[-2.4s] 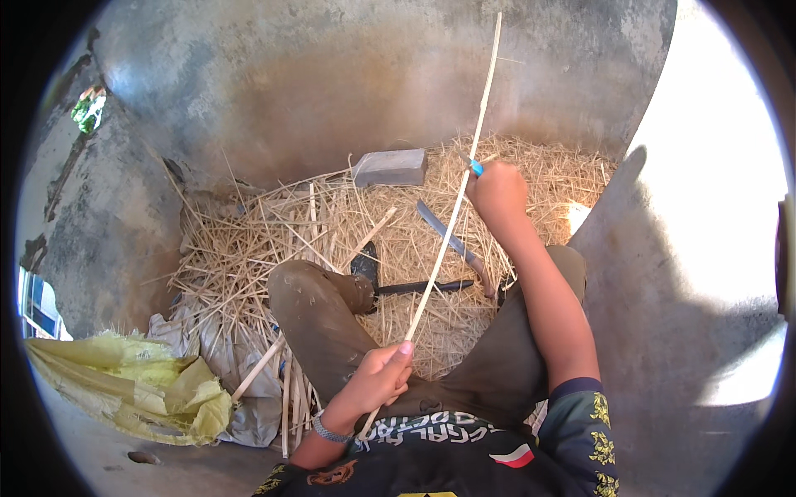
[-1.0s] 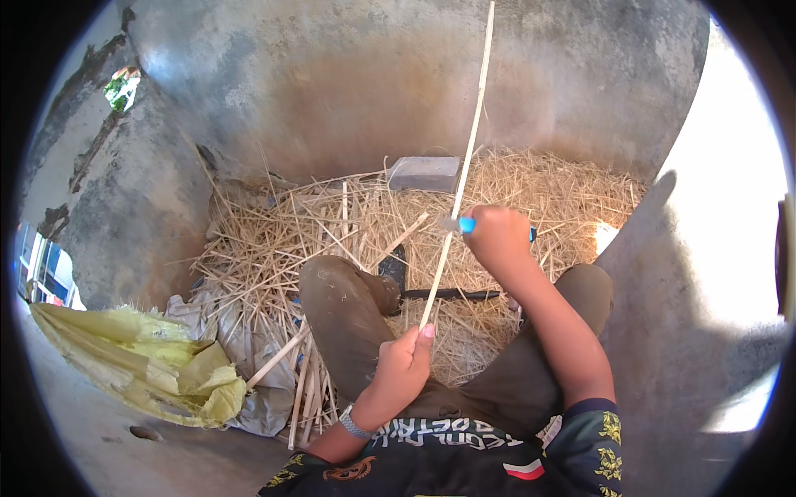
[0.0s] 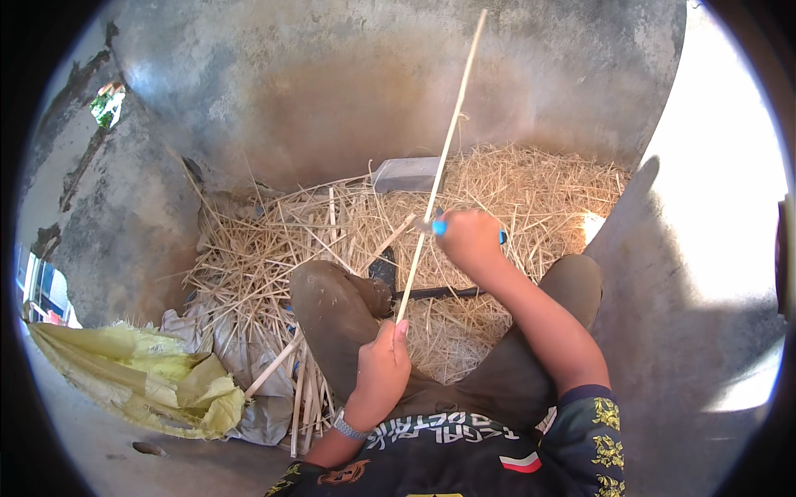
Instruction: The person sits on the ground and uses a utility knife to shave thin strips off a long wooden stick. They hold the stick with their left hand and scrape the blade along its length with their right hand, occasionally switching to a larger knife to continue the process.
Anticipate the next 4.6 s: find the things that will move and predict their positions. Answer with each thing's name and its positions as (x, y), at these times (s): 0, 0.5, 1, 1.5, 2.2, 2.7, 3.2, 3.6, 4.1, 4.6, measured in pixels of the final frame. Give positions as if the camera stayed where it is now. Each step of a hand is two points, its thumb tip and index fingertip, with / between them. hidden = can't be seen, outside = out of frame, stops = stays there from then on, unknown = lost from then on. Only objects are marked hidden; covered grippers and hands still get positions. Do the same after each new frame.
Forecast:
long thin wooden stick: (429, 214) (445, 215) (432, 223) (432, 227) (458, 246) (411, 231) (444, 237) (420, 222) (461, 241) (460, 255)
blue utility knife: (453, 230) (457, 235) (462, 206) (460, 215) (496, 185) (429, 268) (475, 205) (438, 248) (504, 176) (496, 181)
left hand: (404, 329)/(399, 344) (403, 338)/(395, 350) (403, 333)/(396, 345) (392, 345)/(390, 366) (419, 357)/(412, 380) (414, 346)/(396, 362) (424, 369)/(402, 370) (414, 342)/(398, 349) (420, 372)/(395, 374) (421, 395)/(396, 395)
right hand: (445, 225)/(450, 229) (451, 233)/(457, 233) (465, 205)/(465, 210) (462, 218)/(464, 223) (489, 187)/(490, 194) (423, 263)/(428, 261) (463, 214)/(473, 215) (427, 235)/(437, 236) (489, 181)/(495, 185) (481, 191)/(490, 197)

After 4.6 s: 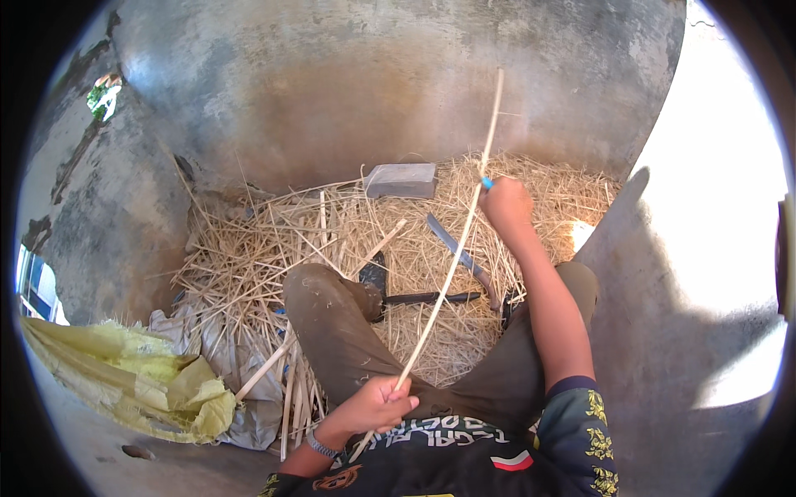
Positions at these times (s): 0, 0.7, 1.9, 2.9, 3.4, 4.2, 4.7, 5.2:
long thin wooden stick: (456, 258) (429, 259) (439, 254) (432, 222) (403, 230) (424, 259) (422, 255) (410, 259)
blue utility knife: (491, 188) (458, 219) (465, 226) (460, 207) (430, 212) (433, 275) (431, 283) (423, 288)
left hand: (417, 397)/(393, 396) (416, 383)/(396, 389) (405, 353)/(399, 363) (398, 335)/(401, 350) (380, 345)/(380, 363) (359, 358)/(358, 373) (372, 361)/(363, 372) (374, 348)/(368, 358)
right hand: (477, 197)/(485, 203) (458, 217)/(465, 223) (457, 232)/(469, 235) (450, 210)/(459, 203) (419, 212)/(430, 210) (428, 272)/(442, 281) (429, 282)/(444, 289) (414, 295)/(437, 292)

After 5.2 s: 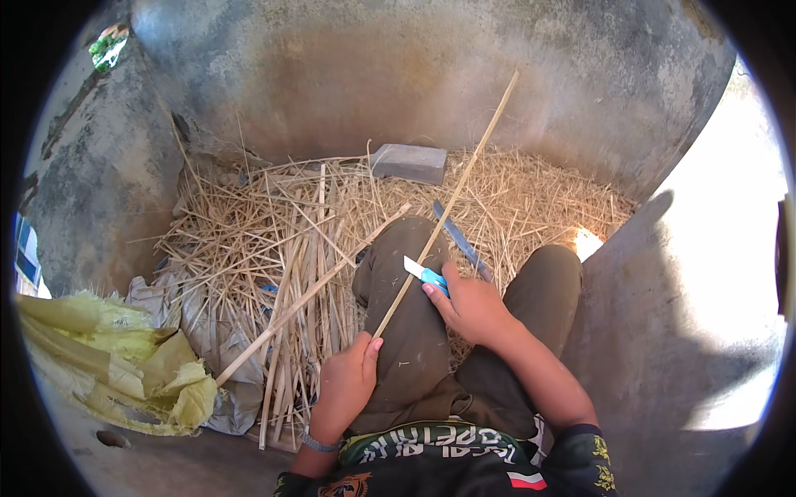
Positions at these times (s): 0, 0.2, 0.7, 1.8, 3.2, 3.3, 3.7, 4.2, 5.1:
long thin wooden stick: (427, 248) (433, 242) (441, 232) (412, 254) (443, 232) (442, 230) (420, 235) (396, 276) (409, 270)
blue utility knife: (438, 282) (432, 288) (427, 298) (416, 289) (420, 288) (417, 290) (410, 289) (423, 284) (426, 292)
left hand: (379, 343)/(370, 354) (383, 334)/(374, 347) (382, 324)/(374, 338) (323, 360)/(318, 377) (381, 310)/(374, 309) (374, 313)/(369, 308) (366, 336)/(357, 323) (298, 368)/(300, 358) (335, 358)/(323, 365)
right hand: (428, 289)/(451, 288) (424, 293)/(445, 293) (417, 304)/(443, 300) (406, 295)/(432, 297) (410, 293)/(433, 297) (405, 295)/(430, 298) (397, 294)/(424, 296) (413, 287)/(435, 294) (414, 297)/(438, 302)

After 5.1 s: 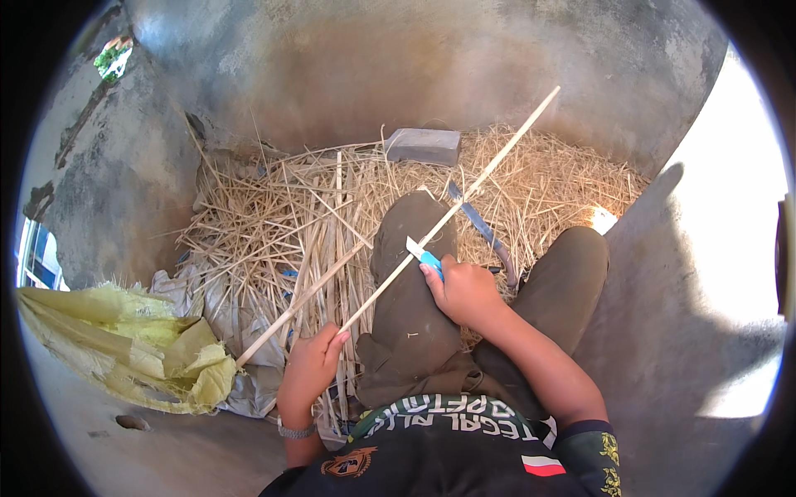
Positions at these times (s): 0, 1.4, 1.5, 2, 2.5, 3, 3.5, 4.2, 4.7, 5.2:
long thin wooden stick: (419, 246) (441, 228) (436, 237) (421, 255) (378, 280) (392, 271) (438, 210) (445, 223) (417, 260) (392, 280)
blue utility knife: (437, 267) (439, 273) (441, 271) (437, 273) (440, 269) (450, 255) (436, 269) (430, 275) (433, 273) (437, 276)
left hand: (347, 332)/(336, 341) (381, 309)/(384, 309) (375, 317)/(380, 314) (340, 338)/(348, 332) (255, 374)/(265, 375) (300, 359)/(295, 374) (382, 300)/(377, 320) (386, 292)/(375, 307) (334, 338)/(328, 356) (289, 356)/(283, 370)
right hand: (424, 272)/(449, 277) (428, 277)/(453, 282) (429, 277)/(455, 282) (426, 280)/(454, 284) (424, 275)/(451, 280) (442, 255)/(457, 273) (426, 275)/(450, 282) (417, 280)/(443, 288) (422, 279)/(446, 290) (425, 281)/(453, 290)

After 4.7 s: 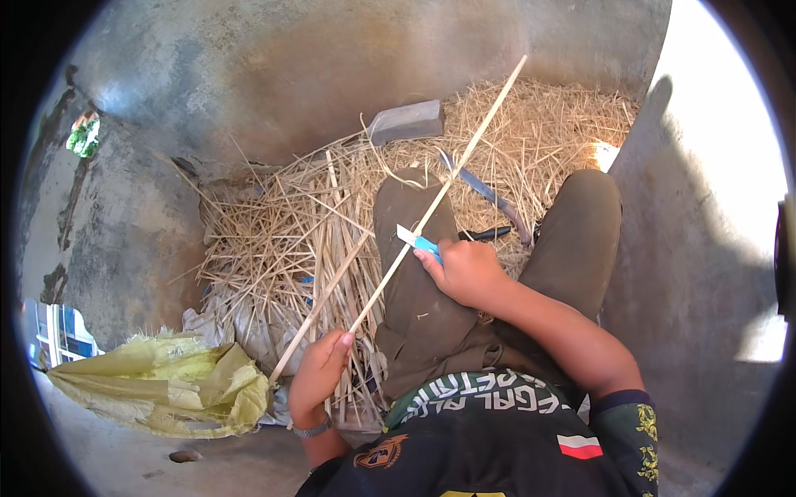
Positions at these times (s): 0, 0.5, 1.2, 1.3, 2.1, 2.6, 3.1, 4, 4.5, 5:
long thin wooden stick: (413, 240) (392, 266) (432, 203) (434, 179) (409, 201) (397, 150) (403, 150) (427, 176) (441, 181) (393, 183)
blue utility knife: (432, 250) (437, 251) (451, 208) (455, 209) (444, 182) (440, 225) (438, 223) (469, 169) (471, 171) (433, 245)
left hand: (347, 336)/(346, 354) (307, 362)/(306, 376) (392, 282)/(391, 297) (399, 259)/(399, 273) (378, 296)/(382, 308) (392, 239)/(404, 249) (406, 234)/(417, 239) (424, 258)/(428, 262) (416, 295)/(426, 312) (400, 283)/(411, 305)
right hand: (420, 258)/(450, 264) (424, 259)/(457, 262) (446, 215)/(466, 216) (448, 216)/(464, 217) (456, 191)/(458, 193) (450, 225)/(454, 227) (448, 222)/(452, 224) (432, 162)/(431, 177) (445, 172)/(452, 178) (438, 235)/(445, 240)

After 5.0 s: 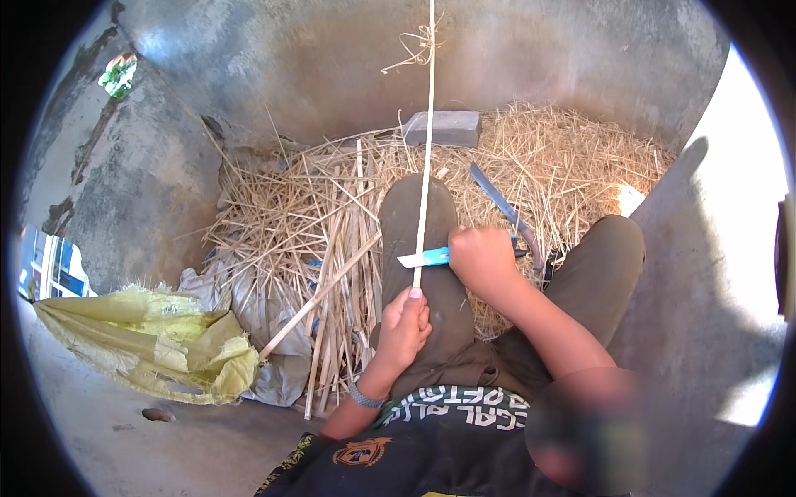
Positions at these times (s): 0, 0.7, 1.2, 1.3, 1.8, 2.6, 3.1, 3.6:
long thin wooden stick: (425, 186) (433, 186) (443, 191) (439, 190) (458, 185) (446, 207) (445, 207) (448, 222)
blue utility knife: (451, 255) (458, 253) (462, 245) (458, 260) (496, 193) (467, 237) (475, 241) (471, 254)
left hand: (414, 286)/(419, 310) (423, 292)/(425, 312) (423, 296)/(426, 317) (422, 295)/(428, 318) (427, 303)/(428, 320) (413, 309)/(418, 327) stops
right hand: (459, 246)/(464, 252) (466, 247)/(471, 249) (474, 237)/(477, 241) (468, 250)/(472, 254) (503, 195)/(507, 198) (478, 234)/(480, 235) (484, 237)/(488, 240) (483, 246)/(487, 250)

